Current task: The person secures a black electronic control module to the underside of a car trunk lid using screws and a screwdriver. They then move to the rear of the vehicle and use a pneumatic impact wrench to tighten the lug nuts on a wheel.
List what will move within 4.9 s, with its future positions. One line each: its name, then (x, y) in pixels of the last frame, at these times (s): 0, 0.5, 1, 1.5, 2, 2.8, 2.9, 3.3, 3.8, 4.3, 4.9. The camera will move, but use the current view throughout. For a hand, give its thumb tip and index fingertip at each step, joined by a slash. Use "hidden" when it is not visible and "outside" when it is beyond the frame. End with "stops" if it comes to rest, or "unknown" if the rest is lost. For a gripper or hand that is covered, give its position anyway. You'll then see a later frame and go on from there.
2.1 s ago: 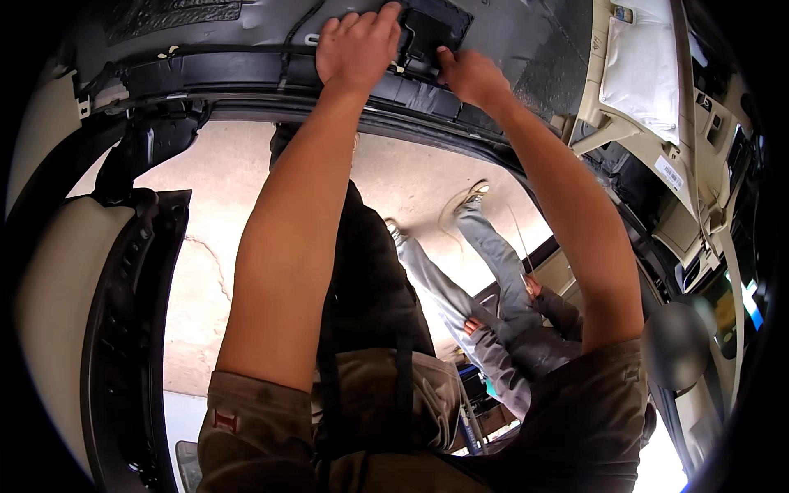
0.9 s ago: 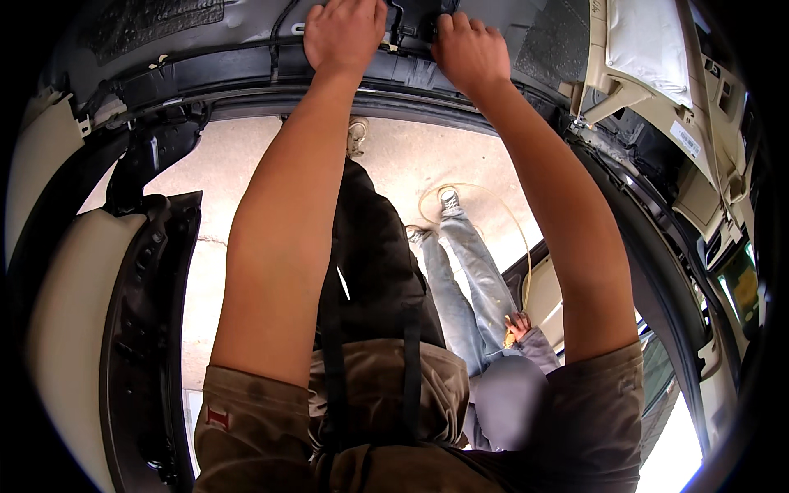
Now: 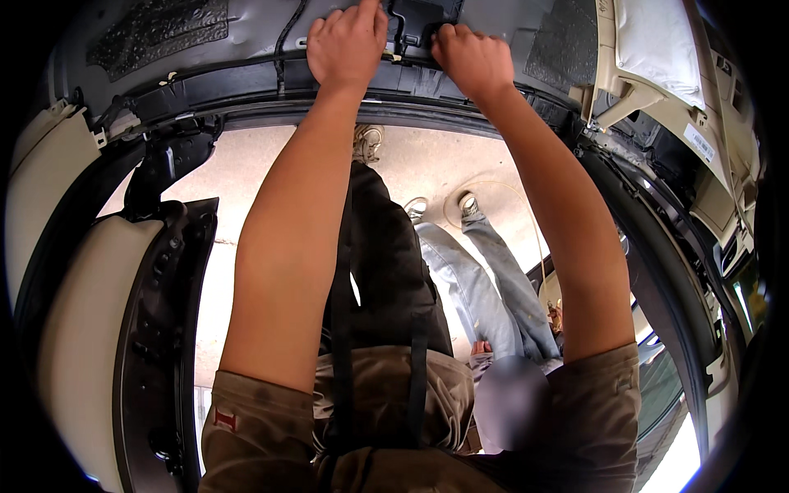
small dark-handled screwdriver: (435, 39) (433, 37) (433, 38) hidden hidden hidden hidden hidden hidden (411, 112) hidden
left hand: (376, 9)/outside (374, 9)/outside (375, 9)/(372, 0) (374, 9)/outside (375, 10)/outside (388, 13)/outside (390, 13)/outside (383, 11)/outside (382, 13)/outside (382, 98)/(388, 48) (354, 40)/outside
right hand: (434, 46)/(451, 42) (429, 43)/(450, 41) (431, 42)/(450, 50) (433, 36)/(449, 47) (435, 31)/(451, 47) (466, 27)/(482, 33) (475, 29)/(490, 30) (449, 41)/(468, 36) (455, 39)/(473, 52) (381, 101)/(386, 78) outside

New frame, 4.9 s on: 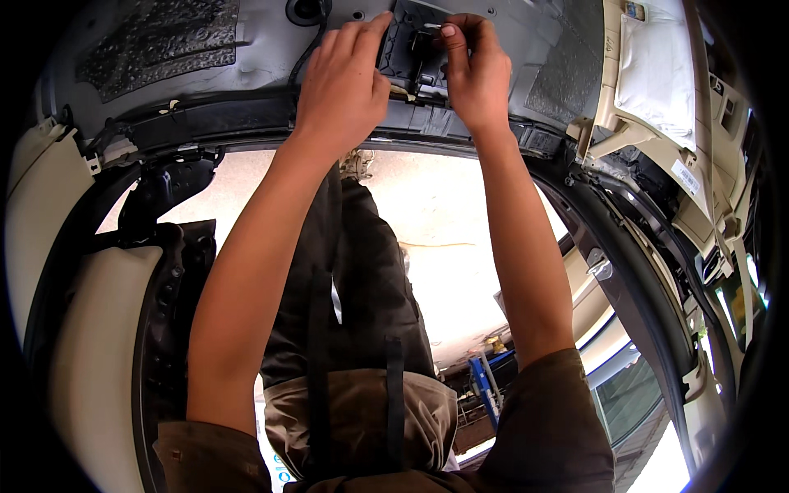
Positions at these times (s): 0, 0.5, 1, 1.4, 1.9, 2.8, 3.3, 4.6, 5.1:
small silver screw: (433, 26) hidden hidden hidden hidden hidden (416, 17) hidden hidden
left hand: (370, 75)/(387, 15) (373, 83)/(392, 43) (374, 78)/(394, 40) (383, 76)/(391, 39) (386, 70)/(394, 34) (389, 73)/(395, 35) (380, 73)/(397, 36) (389, 71)/(395, 35) (388, 71)/(393, 33)
right hand: (439, 33)/(445, 27) (419, 20)/(428, 17) (417, 13)/(437, 10) (411, 14)/(425, 3) (427, 18)/(439, 4) (420, 12)/(430, 1) (417, 10)/(434, 26) (427, 12)/(441, 4) (420, 16)/(441, 7)

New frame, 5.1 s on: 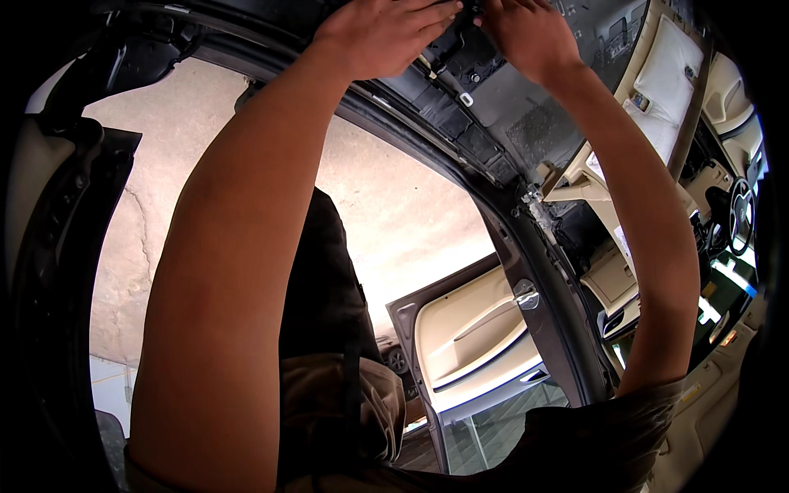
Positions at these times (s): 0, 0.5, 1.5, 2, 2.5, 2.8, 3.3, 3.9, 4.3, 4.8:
small dark-handled screwdriver: hidden (496, 47) (500, 49) hidden hidden hidden (474, 36) (486, 42) (493, 46) hidden
right hand: (482, 13)/(502, 16) (484, 19)/(484, 36) (477, 14)/(482, 37) (477, 7)/(499, 16) (470, 20)/(494, 22) (485, 17)/(494, 14) (470, 2)/(461, 12) (474, 15)/(481, 11) (473, 7)/(467, 27) (476, 21)/(475, 19)

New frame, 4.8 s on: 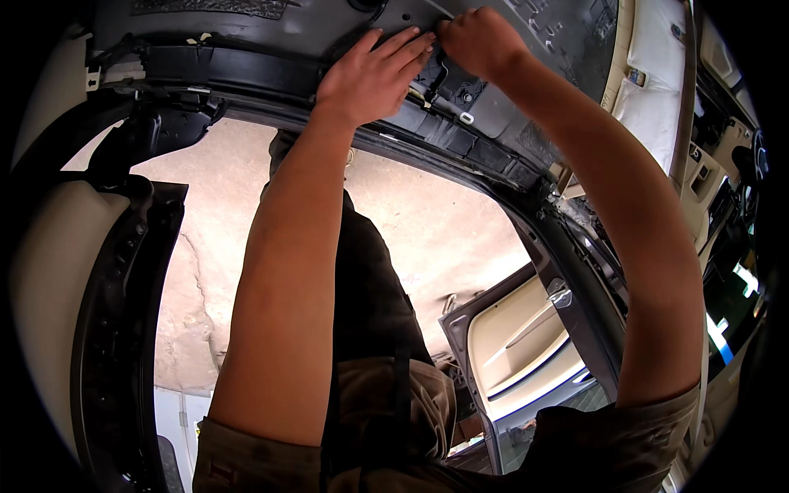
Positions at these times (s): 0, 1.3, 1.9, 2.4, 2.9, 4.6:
right hand: (457, 43)/(457, 41) (443, 39)/(440, 54) (460, 37)/(474, 30) (456, 28)/(463, 39) (460, 26)/(465, 35) (444, 39)/(459, 28)

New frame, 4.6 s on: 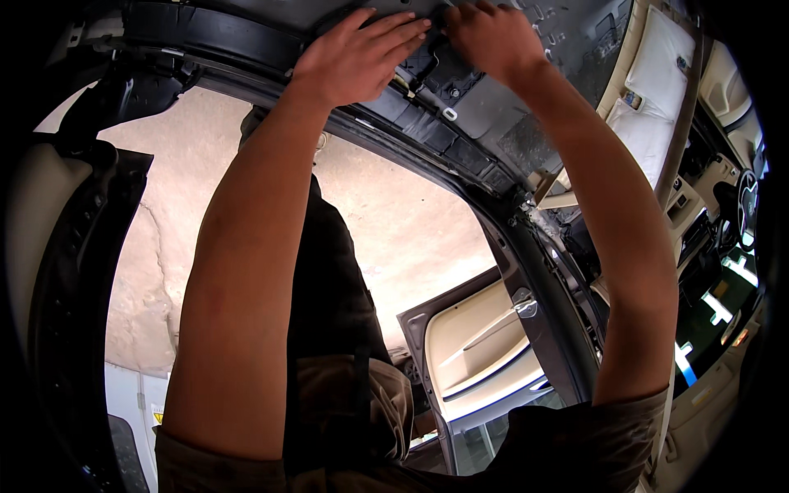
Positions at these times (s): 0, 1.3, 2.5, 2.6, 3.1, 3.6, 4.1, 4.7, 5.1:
right hand: (438, 29)/(456, 20) (445, 27)/(465, 23) (446, 22)/(455, 44) (452, 25)/(470, 33) (447, 20)/(452, 46) (445, 29)/(464, 26) (444, 31)/(461, 20) (452, 24)/(461, 17) (451, 28)/(469, 31)

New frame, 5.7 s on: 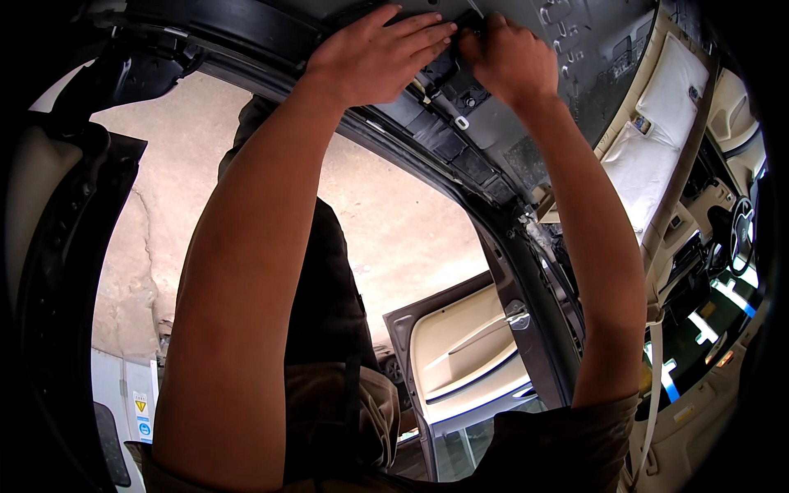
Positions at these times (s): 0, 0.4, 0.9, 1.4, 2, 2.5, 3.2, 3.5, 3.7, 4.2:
left hand: (399, 63)/(444, 40) (399, 62)/(444, 38) (399, 63)/(444, 40) (400, 63)/(444, 39) (399, 63)/(445, 38) (398, 62)/(445, 39) (401, 61)/(445, 39) (396, 62)/(440, 39) (402, 65)/(442, 42) (402, 43)/(462, 30)
right hand: (472, 34)/(490, 37) (472, 36)/(491, 43) (468, 31)/(493, 45) (466, 31)/(489, 39) (468, 33)/(487, 39) (476, 42)/(493, 37) (469, 37)/(486, 32) (465, 26)/(475, 43) (503, 22)/(496, 44) (350, 221)/(342, 219)

